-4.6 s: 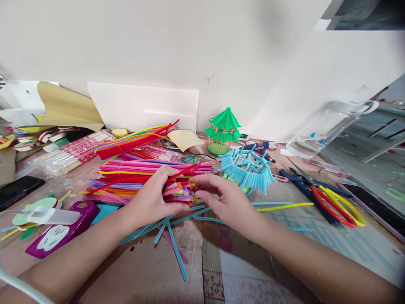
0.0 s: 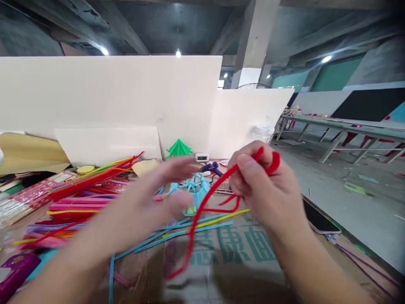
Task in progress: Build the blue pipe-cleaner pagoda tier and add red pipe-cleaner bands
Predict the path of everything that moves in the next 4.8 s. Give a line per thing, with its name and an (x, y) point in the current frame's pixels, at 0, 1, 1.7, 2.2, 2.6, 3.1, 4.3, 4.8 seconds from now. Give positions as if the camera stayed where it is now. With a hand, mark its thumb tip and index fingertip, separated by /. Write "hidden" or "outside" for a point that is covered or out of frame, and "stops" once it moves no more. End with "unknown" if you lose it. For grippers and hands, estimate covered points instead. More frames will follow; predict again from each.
long red pipe cleaner: (212, 191) (235, 144) (195, 187) (193, 182) (193, 181) (194, 185) stops
long red pipe cleaner: (227, 209) (144, 176) (133, 179) stops
left hand: (193, 188)/(197, 160) (150, 167)/(147, 168) (186, 187)/(188, 192) (186, 181)/(186, 184) (183, 184)/(186, 183) (189, 187)/(190, 195) (188, 188)/(190, 192) (188, 185)/(191, 190)
right hand: (240, 155)/(241, 172) (234, 147)/(231, 143) (205, 184)/(201, 187) (201, 181)/(197, 181) (201, 181)/(198, 182) (200, 183)/(196, 185) stops

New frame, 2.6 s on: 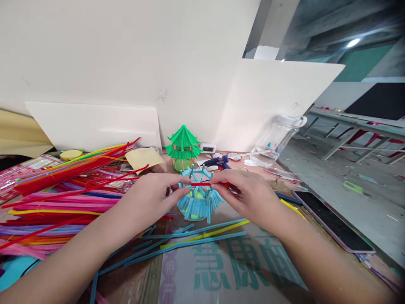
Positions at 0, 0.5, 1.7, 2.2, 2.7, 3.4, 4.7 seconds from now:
left hand: (189, 188)/(192, 185) (196, 191)/(196, 200) (194, 192)/(196, 196) (196, 189)/(197, 193) (195, 187)/(194, 195) (196, 186)/(194, 196) (193, 191)/(196, 187)

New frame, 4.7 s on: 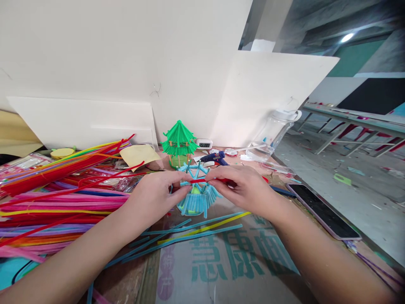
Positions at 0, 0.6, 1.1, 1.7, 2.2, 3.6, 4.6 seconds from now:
long red pipe cleaner: (202, 181) (201, 183) (201, 184) (202, 184) (202, 184) (220, 185) (290, 182)
left hand: (189, 187)/(192, 183) (191, 187)/(194, 185) (192, 182)/(193, 187) (192, 181)/(193, 186) (191, 184)/(192, 184) (196, 193)/(206, 183) (202, 196)/(205, 209)
right hand: (213, 180)/(205, 182) (211, 183)/(203, 186) (210, 183)/(203, 186) (210, 185)/(205, 188) (209, 185)/(204, 188) (212, 184)/(209, 187) (213, 198)/(212, 203)

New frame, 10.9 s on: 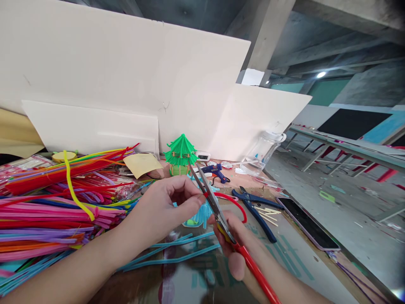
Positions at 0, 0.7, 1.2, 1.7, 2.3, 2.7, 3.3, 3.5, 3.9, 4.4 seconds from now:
short red pipe-cleaner piece: (204, 196) (192, 180) (190, 182) (184, 184) stops
scissors with red and yellow handles: (226, 230) (199, 259) (196, 254) stops
dark blue hot glue gun: (213, 170) (213, 170) (213, 170) (214, 168) (240, 165) (224, 178) (212, 184) (212, 185) (214, 186) (211, 184)
left hand: (203, 197)/(197, 205) (190, 180)/(185, 182) (187, 182)/(184, 180) (186, 184)/(183, 189) (182, 184)/(182, 187) stops
right hand: (215, 248)/(205, 224) (212, 281)/(194, 251) (229, 184)/(228, 179) (214, 173)/(215, 170) (237, 172)/(233, 175) (240, 198)/(234, 197) (228, 203)/(235, 210) (224, 203)/(233, 209) (223, 203)/(221, 196) (228, 207)/(224, 202)

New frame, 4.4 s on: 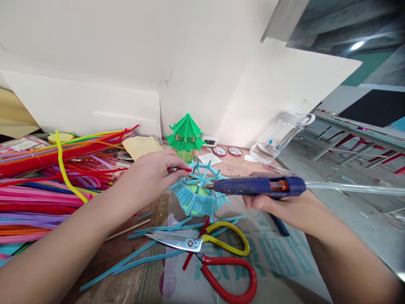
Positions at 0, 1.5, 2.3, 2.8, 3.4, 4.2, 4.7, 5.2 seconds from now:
short red pipe-cleaner piece: (188, 171) (188, 171) (188, 171) (186, 160) (196, 167) (204, 181) (207, 179) (202, 182)
dark blue hot glue gun: (261, 187) (268, 179) (253, 161) (248, 155) (221, 156) stops
left hand: (187, 170)/(187, 172) (187, 171)/(188, 173) (187, 171)/(188, 173) (181, 158)/(188, 160) (188, 166)/(183, 172) (200, 178)/(196, 183) (196, 191)/(194, 178) (199, 190)/(197, 188)
right hand: (244, 203)/(237, 194) (257, 191)/(242, 178) unknown

